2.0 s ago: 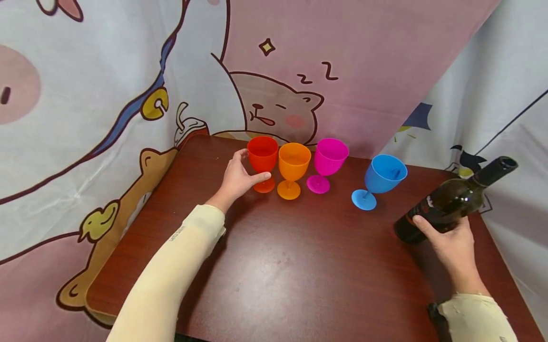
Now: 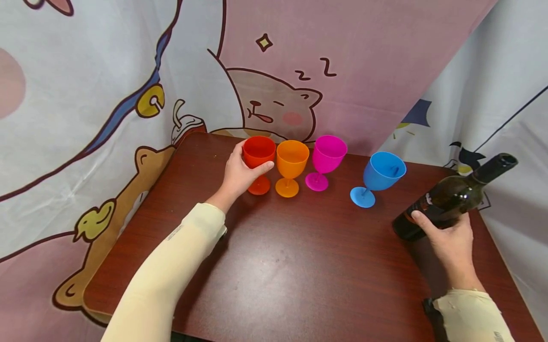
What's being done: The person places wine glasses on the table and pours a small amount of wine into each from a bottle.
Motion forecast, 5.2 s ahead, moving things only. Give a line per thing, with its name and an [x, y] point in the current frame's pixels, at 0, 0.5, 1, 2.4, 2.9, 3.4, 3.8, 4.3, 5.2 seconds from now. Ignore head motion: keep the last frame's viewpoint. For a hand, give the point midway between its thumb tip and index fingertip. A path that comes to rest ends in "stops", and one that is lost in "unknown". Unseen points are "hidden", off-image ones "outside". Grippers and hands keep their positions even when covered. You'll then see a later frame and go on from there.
red plastic goblet: [259, 159] [258, 168] [263, 176] [278, 187] stops
dark glass wine bottle: [447, 200] [447, 201] [433, 196] [360, 201] [350, 199] [355, 195] [355, 191] [354, 188] [355, 185]
left hand: [267, 151] [266, 162] [271, 171] [287, 182] stops
right hand: [439, 205] [440, 202] [431, 199] [373, 207] [364, 204] [368, 201] [371, 194] [370, 193] [371, 188]

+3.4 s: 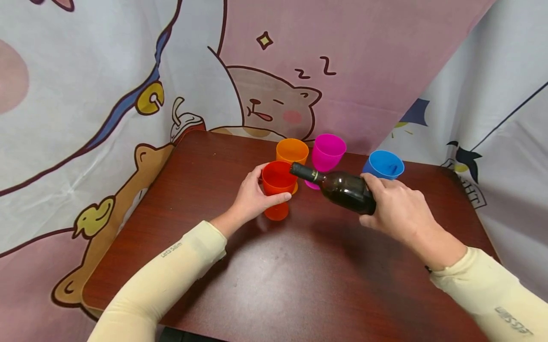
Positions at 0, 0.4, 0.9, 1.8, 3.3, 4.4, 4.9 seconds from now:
dark glass wine bottle: [354, 193] [354, 188] [353, 185] [354, 182] [353, 181] [335, 192] [336, 197]
right hand: [367, 198] [369, 192] [369, 190] [370, 186] [371, 183] [344, 196] [346, 202]

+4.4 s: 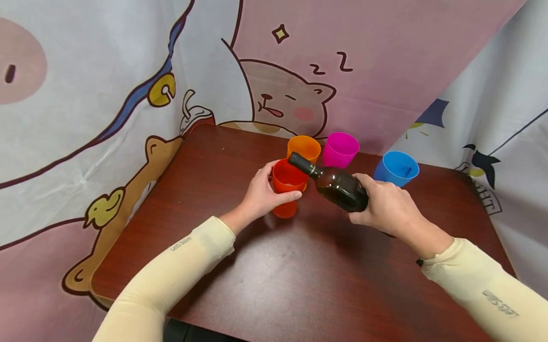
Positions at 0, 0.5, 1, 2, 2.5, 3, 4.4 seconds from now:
red plastic goblet: [289, 181] [289, 181] [288, 181] [265, 147] [264, 141] stops
dark glass wine bottle: [347, 192] [348, 197] [355, 207] [392, 198] [399, 198] [400, 197] [388, 195]
left hand: [297, 177] [297, 177] [296, 176] [270, 141] [271, 133] [261, 133] [310, 154]
right hand: [356, 197] [358, 202] [368, 213] [393, 206] [400, 205] [400, 206] [391, 202]

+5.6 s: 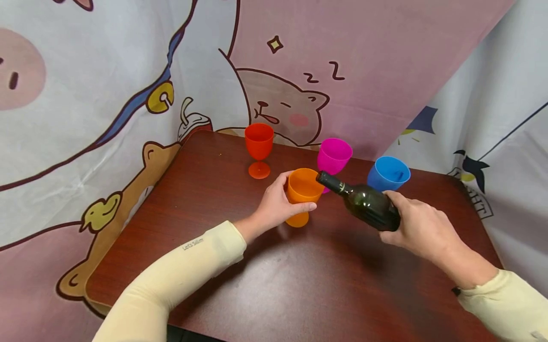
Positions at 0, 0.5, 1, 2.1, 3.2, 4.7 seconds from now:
dark glass wine bottle: [377, 209] [381, 206] [382, 202] [383, 198] [372, 204] [372, 221]
right hand: [388, 215] [393, 212] [398, 207] [400, 206] [383, 209] [379, 225]

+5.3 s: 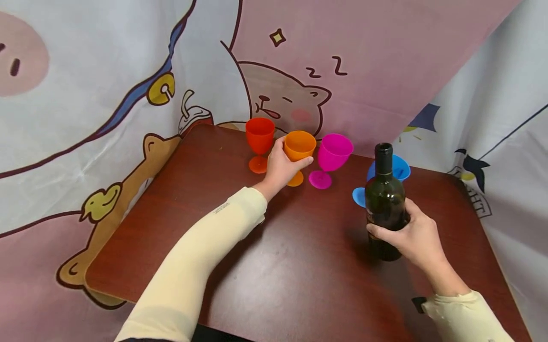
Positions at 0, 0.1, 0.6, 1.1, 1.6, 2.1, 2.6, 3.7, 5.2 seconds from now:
magenta plastic goblet: [332, 157] [332, 157] [332, 157] [332, 157] [332, 157] [334, 155] [328, 176] [312, 195] [313, 196]
left hand: [306, 146] [307, 143] [306, 141] [308, 177] [333, 162] [340, 151] [334, 173] [320, 195] [320, 196]
right hand: [387, 214] [389, 214] [392, 216] [394, 216] [392, 214] [392, 214] [391, 215] [404, 216] [411, 215]

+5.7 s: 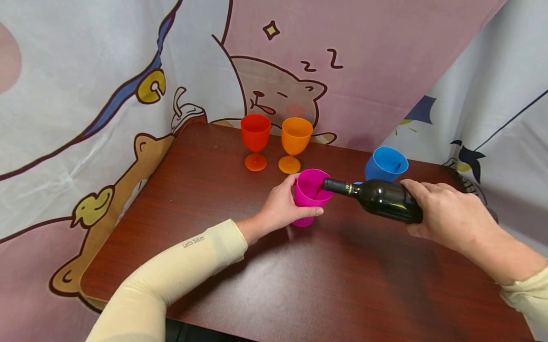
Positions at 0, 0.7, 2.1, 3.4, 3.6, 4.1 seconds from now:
magenta plastic goblet: [312, 193] [310, 193] [336, 154] [332, 150] stops
dark glass wine bottle: [396, 201] [385, 211] [415, 204] [424, 209] stops
left hand: [320, 192] [319, 192] [343, 151] [375, 170] [384, 167] [393, 167]
right hand: [411, 209] [397, 218] [413, 213] [422, 217] [423, 216] [423, 221]

